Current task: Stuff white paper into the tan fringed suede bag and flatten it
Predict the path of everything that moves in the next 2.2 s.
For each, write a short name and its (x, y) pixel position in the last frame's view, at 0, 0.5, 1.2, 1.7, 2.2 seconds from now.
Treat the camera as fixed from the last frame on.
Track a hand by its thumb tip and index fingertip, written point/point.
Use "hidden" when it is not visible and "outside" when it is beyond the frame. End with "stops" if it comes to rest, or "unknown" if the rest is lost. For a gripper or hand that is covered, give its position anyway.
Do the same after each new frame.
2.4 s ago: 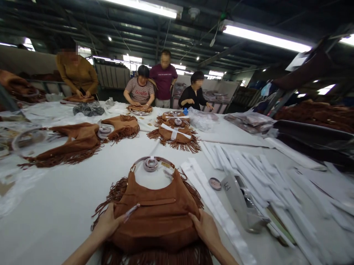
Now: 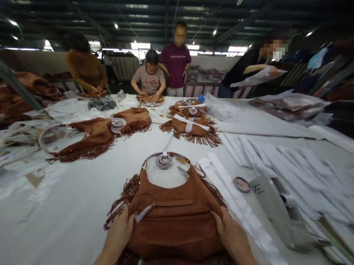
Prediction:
left hand: (133, 211)/(131, 203) (134, 209)/(128, 203) (152, 252)/(147, 244) (150, 226)/(143, 232) (145, 226)/(145, 219)
right hand: (214, 211)/(216, 211) (212, 214)/(216, 213) (202, 254)/(203, 243) (200, 221)/(205, 230) (202, 217)/(202, 221)

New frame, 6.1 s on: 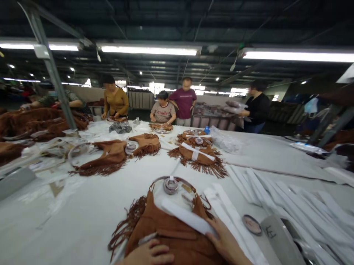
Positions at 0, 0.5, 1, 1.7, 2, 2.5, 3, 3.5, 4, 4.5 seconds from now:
tan fringed suede bag: (169, 236) (171, 246) (171, 240) (174, 245) (173, 245) (174, 246) (172, 244) (173, 234) (173, 234) (173, 244)
folded white paper strip: (191, 219) (182, 230) (167, 246) (173, 254) (171, 253) (174, 255) (173, 254) (174, 253) (173, 251) (172, 256)
left hand: outside outside/(171, 239) outside (172, 259)/(171, 258) (172, 254)/(169, 256) (167, 248)/(166, 250) (169, 247)/(169, 247) outside/(194, 245) outside/(180, 253) outside/(179, 257)
right hand: (209, 232)/(205, 220) (201, 240)/(199, 238) (191, 249)/(187, 247) (213, 260)/(209, 260) (209, 252)/(208, 261) (188, 249)/(190, 254) (176, 248)/(176, 248) (171, 261)/(169, 228) (176, 252)/(173, 232) (181, 247)/(176, 240)

